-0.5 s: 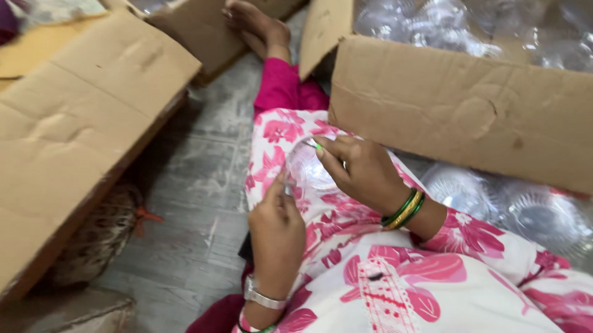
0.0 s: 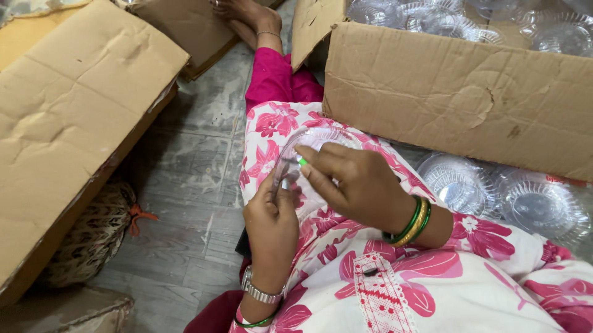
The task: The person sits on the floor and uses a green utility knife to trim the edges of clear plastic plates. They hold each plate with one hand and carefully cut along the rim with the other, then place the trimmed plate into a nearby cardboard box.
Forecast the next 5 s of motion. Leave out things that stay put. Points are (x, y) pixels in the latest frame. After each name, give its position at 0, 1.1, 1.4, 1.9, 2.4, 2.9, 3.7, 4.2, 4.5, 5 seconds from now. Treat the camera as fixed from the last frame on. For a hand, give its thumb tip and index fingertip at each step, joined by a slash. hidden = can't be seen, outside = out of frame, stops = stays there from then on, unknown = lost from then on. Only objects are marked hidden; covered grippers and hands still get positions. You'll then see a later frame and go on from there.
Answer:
green utility knife: (305, 163) (302, 174) (302, 166) (311, 146) (295, 168) (294, 163) (341, 131) (349, 131) (354, 129) (344, 140)
clear plastic plate: (308, 176) (301, 186) (301, 185) (305, 172) (292, 182) (291, 181) (316, 169) (331, 175) (334, 171) (335, 186)
left hand: (286, 186)/(285, 163) (281, 196)/(275, 168) (283, 201)/(276, 169) (276, 200)/(271, 171) (273, 198)/(265, 168) (271, 200)/(263, 169) (289, 188)/(283, 160) (317, 196)/(315, 168) (316, 188)/(320, 169) (314, 185)/(321, 168)
right hand: (305, 172)/(298, 150) (309, 181)/(300, 158) (308, 169)/(302, 147) (309, 156)/(304, 138) (299, 177)/(296, 152) (299, 175)/(294, 152) (322, 139)/(324, 136) (334, 140)/(340, 136) (338, 134)/(347, 133) (329, 149)/(331, 133)

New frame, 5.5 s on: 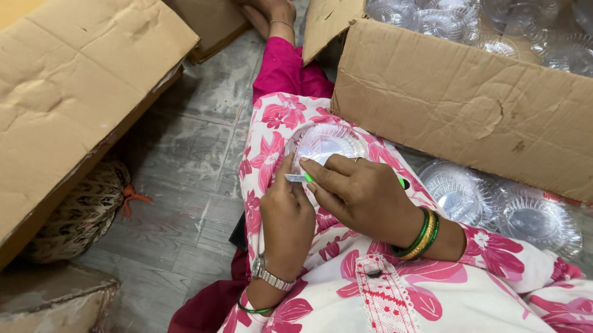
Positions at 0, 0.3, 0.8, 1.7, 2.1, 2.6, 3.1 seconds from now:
green utility knife: (309, 179) (310, 174) (335, 139) (343, 133) (343, 149) (316, 176) (373, 130)
clear plastic plate: (317, 176) (314, 175) (325, 163) (324, 167) (326, 178) (315, 180) (336, 174)
left hand: (295, 183)/(288, 155) (292, 188)/(281, 158) (301, 190)/(291, 160) (292, 191)/(291, 162) (300, 186)/(304, 165) (292, 191)/(287, 160) (301, 187)/(311, 170)
right hand: (316, 190)/(305, 164) (315, 184)/(306, 160) (330, 153)/(323, 132) (345, 140)/(343, 123) (346, 159)/(338, 135) (321, 189)/(315, 161) (358, 133)/(356, 122)

